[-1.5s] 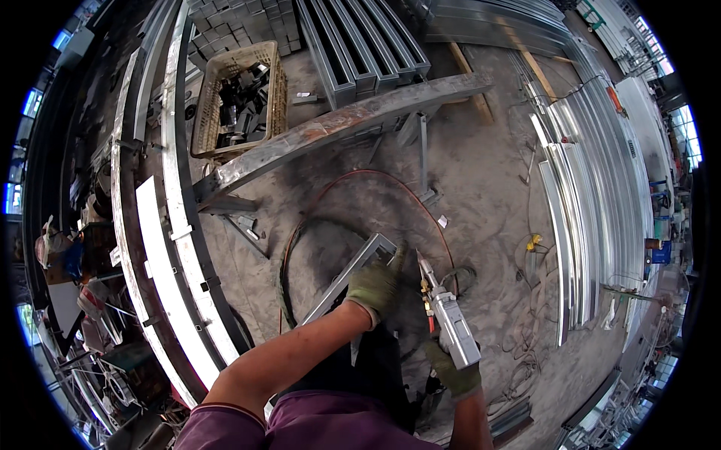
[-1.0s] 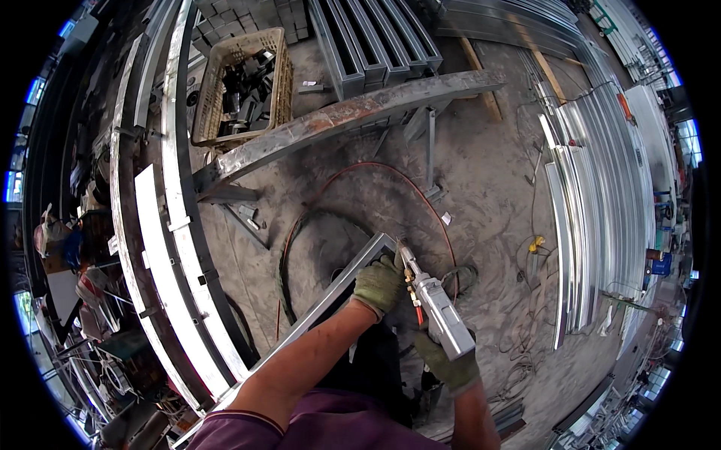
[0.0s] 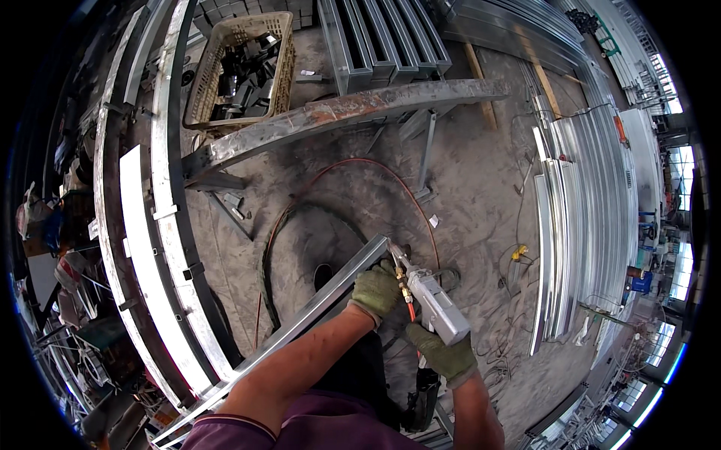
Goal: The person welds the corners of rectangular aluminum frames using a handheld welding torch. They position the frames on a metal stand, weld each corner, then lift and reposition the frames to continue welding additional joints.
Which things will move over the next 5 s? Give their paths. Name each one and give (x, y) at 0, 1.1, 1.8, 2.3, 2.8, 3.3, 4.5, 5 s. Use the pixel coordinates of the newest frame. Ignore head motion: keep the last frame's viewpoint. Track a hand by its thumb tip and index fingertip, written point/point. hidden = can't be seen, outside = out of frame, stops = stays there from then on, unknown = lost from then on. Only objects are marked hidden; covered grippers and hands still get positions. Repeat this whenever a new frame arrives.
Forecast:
handheld welding torch: (431, 300) (431, 298) (431, 298) (430, 302) (428, 307) (434, 323) (426, 314) (421, 313)
left hand: (393, 285)/(386, 272) (398, 285)/(388, 275) (400, 287)/(388, 273) (389, 290)/(388, 270) (347, 337)/(347, 310) (330, 353)/(319, 325) (425, 337)/(408, 295) (416, 337)/(403, 295)
right hand: (410, 329)/(416, 315) (411, 327)/(417, 312) (410, 328)/(418, 313) (409, 331)/(417, 315) (407, 334)/(415, 316) (413, 354)/(418, 344) (413, 341)/(413, 328) (403, 343)/(405, 333)

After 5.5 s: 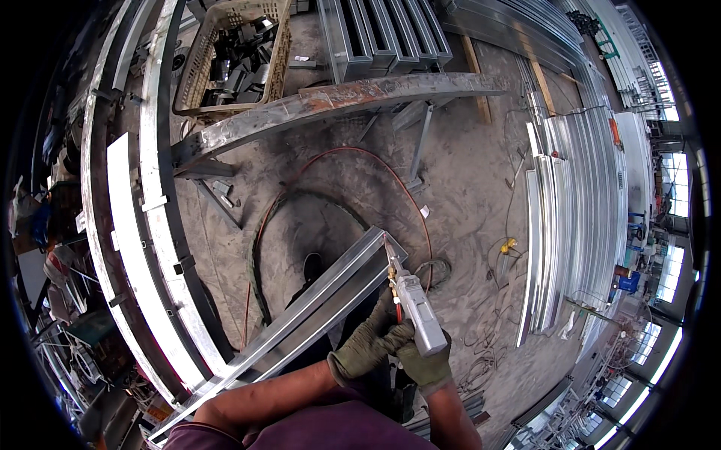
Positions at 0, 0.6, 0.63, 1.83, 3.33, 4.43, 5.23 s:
handheld welding torch: (415, 306) (416, 307) (416, 307) (416, 315) (479, 221) (468, 228) (468, 228)
long rectangular aluminum frame: (306, 317) (306, 317) (306, 317) (306, 317) (293, 331) stops
left hand: (412, 329)/(399, 286) (412, 328)/(399, 285) (412, 328)/(399, 285) (411, 341)/(398, 299) (305, 327)/(272, 305) (302, 325)/(281, 306) (301, 324)/(281, 304)
right hand: (398, 334)/(399, 326) (395, 332)/(399, 321) (395, 332)/(399, 321) (400, 344)/(404, 334) (503, 248)/(489, 235) (488, 246)/(482, 240) (491, 249)/(479, 239)

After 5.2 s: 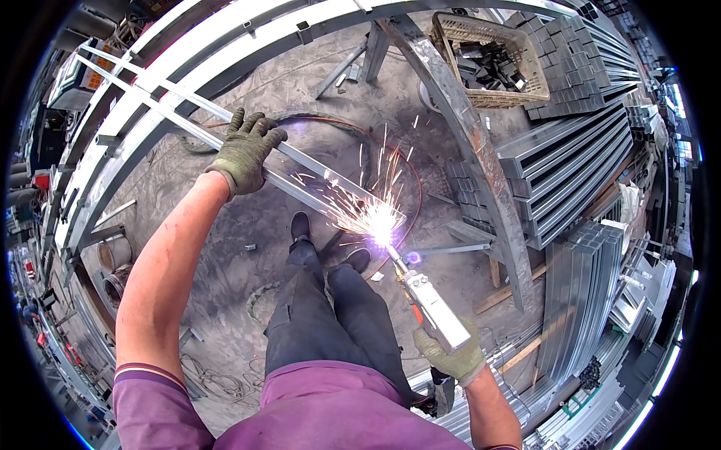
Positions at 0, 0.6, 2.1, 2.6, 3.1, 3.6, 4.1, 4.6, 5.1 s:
handheld welding torch: (430, 304) (431, 307) (419, 323) (407, 332) (405, 320) (415, 307) (417, 294) (412, 285) (416, 286)
long rectangular aluminum frame: (255, 157) (257, 156) (254, 150) (254, 143) (268, 130) (269, 125) stops
left hand: (261, 165)/(281, 137) (264, 164)/(282, 137) (267, 182)/(284, 129) (259, 180)/(280, 136) (260, 160)/(285, 115) (264, 153)/(286, 110) (260, 151)/(291, 103) stops
right hand: (418, 336)/(423, 320) (419, 338)/(424, 323) (401, 351)/(409, 337) (380, 353)/(389, 343) (377, 339)/(387, 328) (388, 324)/(398, 314) (395, 312)/(406, 300) (391, 304)/(403, 289) (397, 303)/(408, 289)

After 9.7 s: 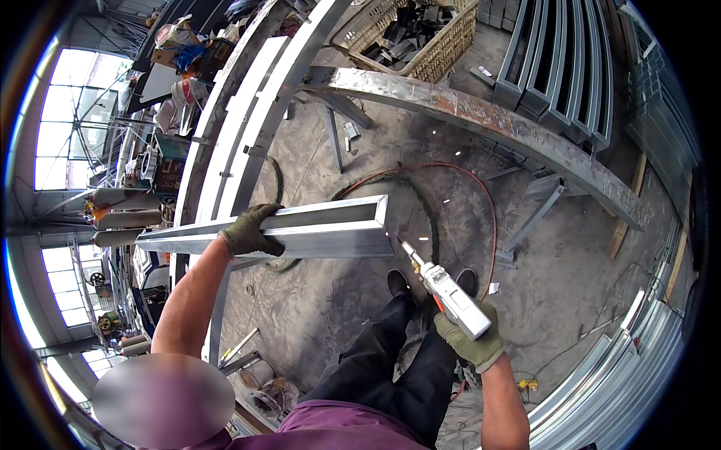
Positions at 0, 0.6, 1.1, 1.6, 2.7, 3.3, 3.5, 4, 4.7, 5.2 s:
handheld welding torch: (449, 297) (455, 310) (453, 306) (452, 305) (453, 307) (453, 309) stops
right hand: (440, 318)/(442, 307) (439, 333)/(442, 317) (436, 330)/(440, 314) (443, 328)/(439, 312) (448, 329)/(441, 313) (439, 339)/(440, 320) (439, 340)/(440, 322) (441, 336)/(442, 318) stops

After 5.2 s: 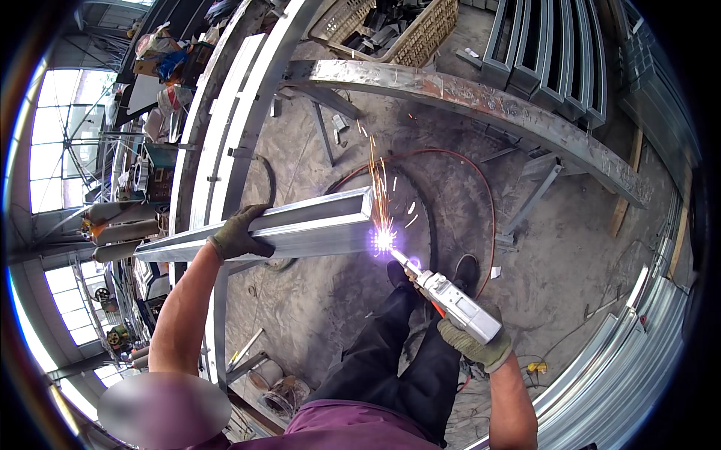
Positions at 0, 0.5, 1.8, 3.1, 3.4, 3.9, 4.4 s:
handheld welding torch: (454, 304) (454, 305) (447, 298) (459, 311) (461, 310) (463, 324) (463, 322)
long rectangular aluminum frame: (260, 232) (260, 233) (260, 232) (257, 248) (261, 253) (264, 250) (267, 270)
left hand: (270, 254)/(269, 206) (270, 254)/(268, 206) (269, 253)/(267, 206) (278, 271)/(269, 229) (284, 275)/(276, 236) (290, 262)/(307, 237) (289, 286)/(292, 248)
right hand: (442, 330)/(444, 309) (442, 331)/(444, 309) (440, 326)/(445, 309) (444, 335)/(452, 318) (445, 334)/(452, 319) (443, 346)/(452, 336) (442, 346)/(452, 330)

